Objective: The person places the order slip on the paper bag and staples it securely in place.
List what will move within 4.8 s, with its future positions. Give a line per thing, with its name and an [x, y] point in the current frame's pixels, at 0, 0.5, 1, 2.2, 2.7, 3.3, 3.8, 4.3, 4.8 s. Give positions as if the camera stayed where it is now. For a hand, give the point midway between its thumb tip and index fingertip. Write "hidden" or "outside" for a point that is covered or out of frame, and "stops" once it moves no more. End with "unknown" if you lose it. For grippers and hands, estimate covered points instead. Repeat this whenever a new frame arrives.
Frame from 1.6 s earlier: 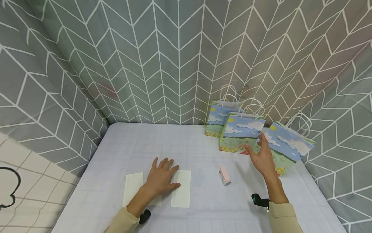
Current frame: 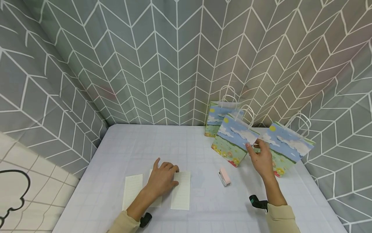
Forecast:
landscape-print paper bag: [235, 140] [231, 142] [224, 143] [211, 146] [204, 149] [200, 154] [197, 157] [194, 161] [193, 163]
white order slip: [181, 190] [181, 190] [181, 190] [183, 184] [187, 180] [194, 168] [197, 162] [193, 160] [191, 159]
left hand: [176, 180] [176, 178] [177, 177] [179, 171] [183, 168] [187, 162] [190, 157] [187, 152] [187, 150]
right hand: [251, 143] [248, 142] [239, 146] [225, 148] [219, 149] [213, 153] [210, 156] [207, 158] [206, 158]

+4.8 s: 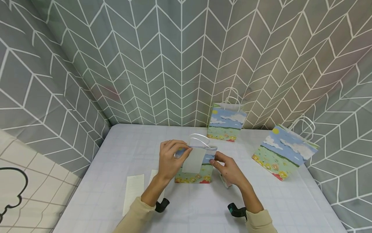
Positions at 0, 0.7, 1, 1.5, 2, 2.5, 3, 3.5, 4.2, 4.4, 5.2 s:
right hand: [208, 159] [209, 152] [207, 152] [206, 153] [206, 153] [205, 154] [206, 152] [217, 155] [228, 175] [228, 179] [226, 184]

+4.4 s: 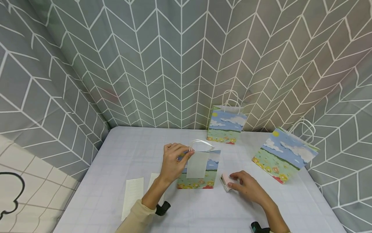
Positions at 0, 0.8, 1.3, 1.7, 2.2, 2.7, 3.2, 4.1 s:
small pink stapler: [227, 183] [224, 184] [224, 184] [226, 183] [230, 168] [231, 155] [228, 143] [209, 142]
right hand: [228, 182] [226, 187] [225, 188] [227, 185] [230, 170] [232, 156] [229, 145] [210, 144]

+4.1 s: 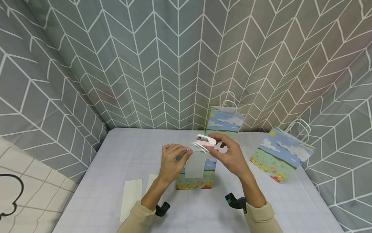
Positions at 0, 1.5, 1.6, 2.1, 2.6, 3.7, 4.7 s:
small pink stapler: [206, 142] [201, 151] stops
right hand: [208, 144] [200, 151] [200, 151] [196, 148] [195, 148] [196, 155] [196, 156]

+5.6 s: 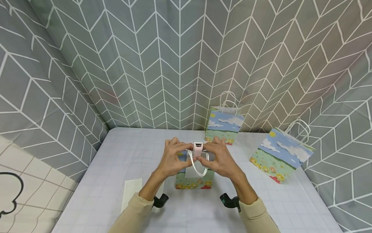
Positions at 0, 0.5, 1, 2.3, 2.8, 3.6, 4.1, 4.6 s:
landscape-print paper bag: [195, 170] [195, 170] [195, 170] [195, 170] [194, 169] [190, 165] [185, 158] [184, 156]
white order slip: [194, 166] [194, 167] [194, 167] [194, 165] [193, 165] [189, 159] [184, 152] [183, 150]
small pink stapler: [198, 150] [197, 150] [198, 150] [206, 141] [215, 140] [226, 144] [229, 153] [227, 161]
left hand: [194, 155] [193, 154] [193, 155] [185, 151] [180, 156] [173, 155] [168, 149] [166, 150]
right hand: [195, 155] [195, 156] [195, 155] [204, 147] [213, 146] [224, 150] [227, 157] [226, 166]

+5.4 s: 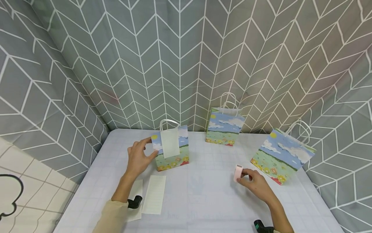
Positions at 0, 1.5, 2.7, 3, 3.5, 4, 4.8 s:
landscape-print paper bag: [171, 150] [148, 142] [136, 142] stops
white order slip: [170, 143] [146, 137] [134, 136] stops
small pink stapler: [238, 173] [257, 184] [260, 186] stops
left hand: [153, 146] [128, 143] [116, 145] [116, 145] [112, 141] [113, 142] [144, 162]
right hand: [236, 177] [259, 182] [264, 184] [264, 184] [263, 175] [253, 161] [244, 142]

